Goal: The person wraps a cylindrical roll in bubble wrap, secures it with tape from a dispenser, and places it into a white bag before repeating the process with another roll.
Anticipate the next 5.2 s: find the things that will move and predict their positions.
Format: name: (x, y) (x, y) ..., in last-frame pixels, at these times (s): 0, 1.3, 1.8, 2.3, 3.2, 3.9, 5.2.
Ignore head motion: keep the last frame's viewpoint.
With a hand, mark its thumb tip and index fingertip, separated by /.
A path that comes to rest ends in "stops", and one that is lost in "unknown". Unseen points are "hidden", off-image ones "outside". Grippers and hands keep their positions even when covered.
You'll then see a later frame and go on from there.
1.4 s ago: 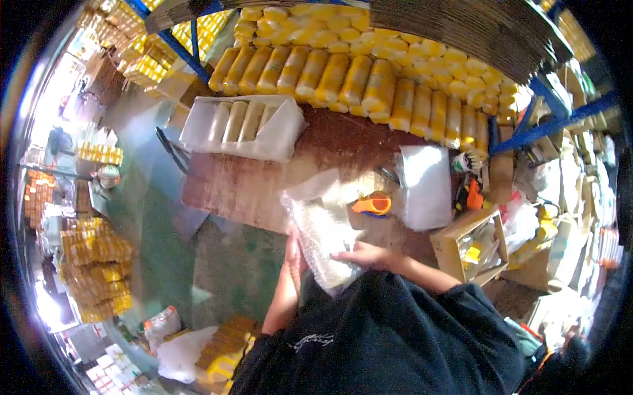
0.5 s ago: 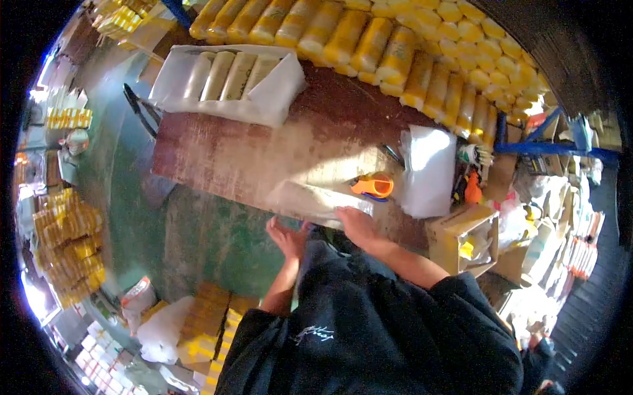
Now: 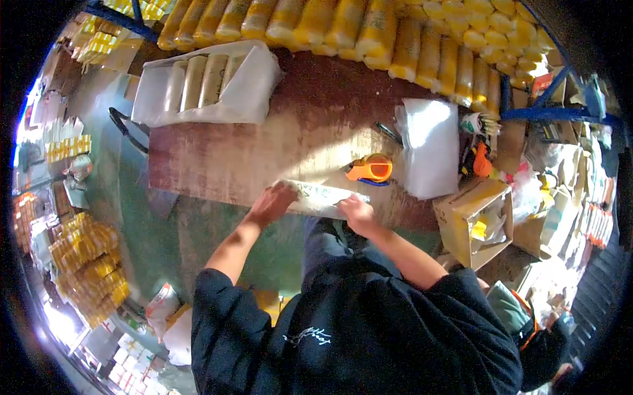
cream cylindrical roll: (318, 199) (315, 190) (317, 189) (311, 184) (309, 181) (309, 178) (293, 181)
clear bubble wrap sleeve: (318, 199) (312, 188) (314, 184) (311, 179) (308, 178) (309, 177) (289, 183)
orange and blue tape dispenser: (371, 171) (371, 171) (370, 169) (365, 178) (354, 173) (356, 180) (328, 164)
left hand: (290, 203)/(293, 198) (313, 184)/(301, 187) (325, 184)/(296, 166) (330, 185)/(332, 166) (335, 181)/(331, 170) (313, 169)/(312, 167) (321, 181)/(296, 155)
right hand: (347, 210)/(343, 207) (322, 195)/(326, 194) (369, 186)/(378, 170) (372, 187)/(369, 174) (361, 181)/(353, 171) (359, 193)/(362, 178) (327, 168)/(337, 178)

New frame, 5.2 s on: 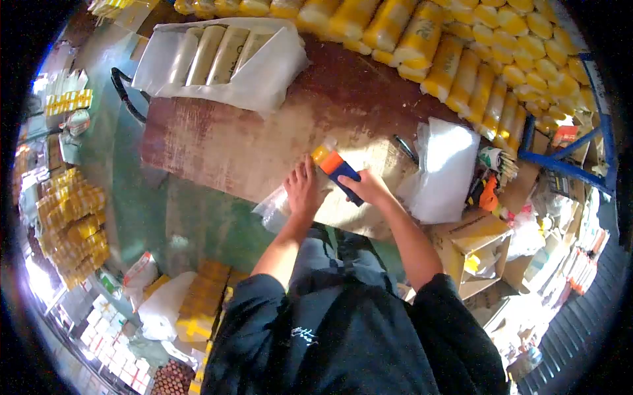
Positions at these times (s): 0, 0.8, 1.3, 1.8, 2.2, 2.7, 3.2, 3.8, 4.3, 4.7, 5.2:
cream cylindrical roll: (299, 185) (299, 180) (295, 180) (292, 176) (293, 179) (291, 176) (295, 181) (330, 167) (328, 156) (326, 151) (321, 148)
clear bubble wrap sleeve: (295, 187) (294, 182) (290, 183) (288, 179) (289, 181) (287, 179) (291, 183) (328, 168) (328, 156) (326, 151) (321, 148)
orange and blue tape dispenser: (339, 173) (341, 179) (337, 173) (346, 179) (342, 178) (345, 185) (363, 188) (343, 190) (329, 186) (328, 182) (325, 183)
left hand: (329, 189)/(307, 158) (325, 182)/(315, 155) (322, 175)/(310, 149) (325, 185)/(320, 150) (322, 184)/(313, 144) (328, 176)/(322, 140) (325, 179)/(319, 145) (322, 197)/(312, 181) (317, 189)/(300, 164) (318, 184)/(296, 155) (315, 182)/(296, 157)
right hand: (339, 179)/(347, 191) (340, 184)/(345, 196) (333, 176)/(339, 189) (343, 184)/(348, 197) (342, 183)/(346, 196) (346, 192)/(351, 203) (358, 192)/(367, 198) (344, 196)/(345, 207) (325, 188)/(333, 200) stops

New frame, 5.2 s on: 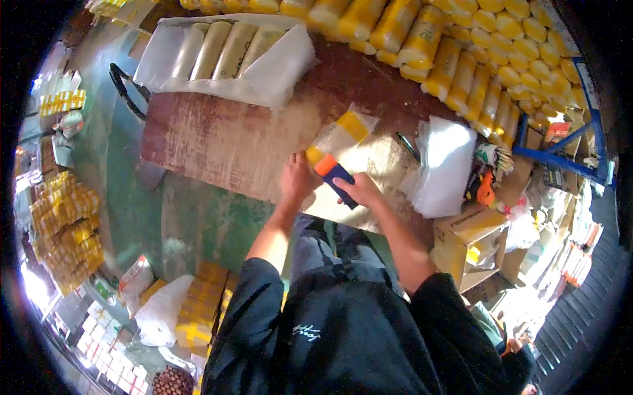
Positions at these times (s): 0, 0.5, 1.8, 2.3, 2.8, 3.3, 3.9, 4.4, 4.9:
cream cylindrical roll: (328, 144) (326, 139) (317, 148) (317, 149) (328, 175) (333, 204) (342, 205) (337, 205) (336, 215)
clear bubble wrap sleeve: (328, 144) (326, 139) (317, 148) (317, 149) (329, 180) (333, 204) (342, 205) (337, 205) (336, 215)
orange and blue tape dispenser: (335, 177) (332, 175) (328, 179) (337, 186) (385, 168) (394, 173) stops
left hand: (323, 178)/(304, 153) (317, 171)/(297, 142) (318, 182)/(293, 156) (316, 184)/(297, 149) (319, 163)/(333, 167) (302, 183)/(332, 183) (321, 186)/(320, 181) (334, 225)/(330, 227) (331, 213)/(332, 212)
right hand: (334, 181)/(340, 191) (332, 178)/(337, 189) (328, 183)/(335, 192) (336, 190)/(347, 189) (379, 178)/(386, 172) (366, 256)/(350, 239) (363, 220)/(363, 213) (348, 193)/(352, 193) (335, 236)/(344, 205)

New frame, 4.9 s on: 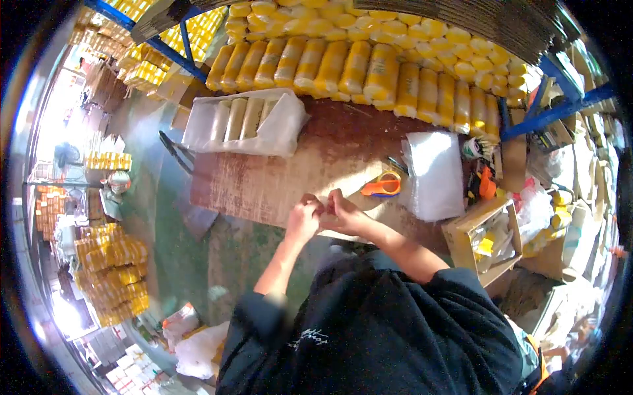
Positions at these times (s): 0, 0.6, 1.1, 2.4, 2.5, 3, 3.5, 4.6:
cream cylindrical roll: (322, 211) (318, 213) (323, 213) (313, 200) (313, 203) (309, 200) (299, 200) (315, 199)
clear bubble wrap sleeve: (322, 211) (318, 213) (323, 213) (313, 200) (313, 203) (309, 200) (299, 200) (315, 199)
orange and blue tape dispenser: (382, 186) (382, 186) (382, 184) (329, 198) (329, 201) (339, 204) (332, 208) (330, 202)
left hand: (319, 211)/(320, 210) (316, 215)/(311, 211) (321, 214)/(313, 206) (309, 192)/(307, 194) (311, 196)/(303, 193) (314, 187)/(307, 171) (281, 186)/(279, 175) (317, 213)/(321, 185)
right hand: (323, 226)/(327, 203) (318, 210)/(331, 206) (377, 201)/(387, 183) (331, 199)/(342, 205) (332, 201)/(343, 208) (343, 205)/(346, 213) (329, 208)/(346, 211) (331, 207)/(343, 218)

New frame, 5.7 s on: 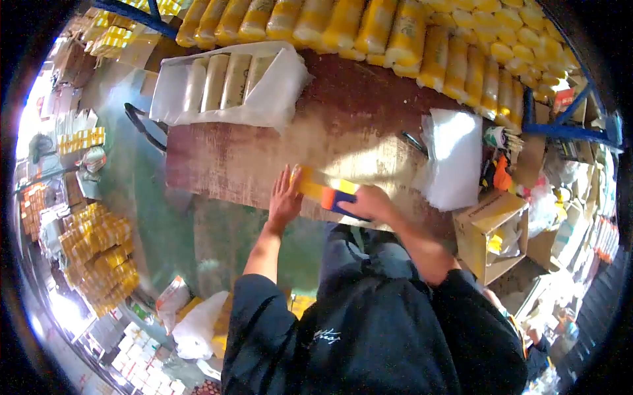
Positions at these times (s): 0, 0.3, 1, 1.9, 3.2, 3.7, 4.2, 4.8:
cream cylindrical roll: (324, 188) (329, 188) (354, 194) (348, 195) (434, 40) (436, 47) stops
clear bubble wrap sleeve: (324, 188) (329, 188) (354, 194) (348, 195) (434, 40) (436, 47) stops
orange and blue tape dispenser: (341, 201) (364, 210) (348, 202) (398, 189) (398, 183) stops
cream cylindrical roll: (195, 86) (195, 86) (195, 86) (195, 86) (196, 85) (193, 88) (258, 172) (403, 249)
clear bubble wrap sleeve: (453, 158) (453, 158) (453, 158) (453, 158) (453, 158) (449, 152) (449, 156) (437, 148)
left hand: (300, 195)/(299, 170) (332, 206)/(334, 171) (345, 217)/(341, 174) (346, 195)/(320, 181) (202, 93)/(195, 93) (194, 87)/(185, 86) (212, 176)/(258, 154) (377, 247)/(389, 218)
right hand: (341, 208)/(353, 200) (367, 214)/(379, 211) (371, 216)/(379, 215) (408, 201)/(411, 199) (446, 50)/(455, 58) (463, 122)/(460, 125) (449, 125)/(453, 129) (411, 189)/(408, 184)

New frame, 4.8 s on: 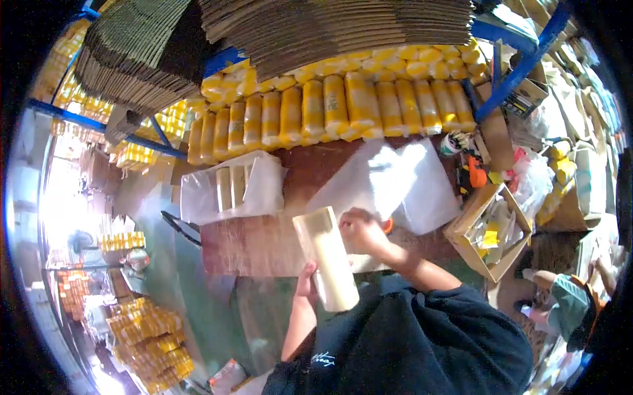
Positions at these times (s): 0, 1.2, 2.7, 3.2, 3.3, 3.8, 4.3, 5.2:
cream cylindrical roll: (326, 260) (353, 275) (312, 270) (325, 254) (325, 253) (336, 247) (325, 245) (321, 240)
clear bubble wrap sleeve: (364, 186) (327, 202) (336, 265) (341, 255) (343, 254) (350, 256) (342, 254) (335, 243)
left hand: (309, 262)/(333, 247) (348, 277)/(328, 253) (312, 270)/(332, 263) (322, 266)/(314, 256) (322, 262)/(322, 256) (329, 248)/(329, 242) (327, 247)/(318, 241) (343, 249)/(317, 237)
right hand: (347, 223)/(346, 220) (363, 230)/(361, 226) (337, 266)/(342, 271) (351, 267)/(351, 266) (352, 267)/(352, 264) (371, 251)/(378, 249) (341, 258)/(344, 248) (375, 237)/(377, 226)

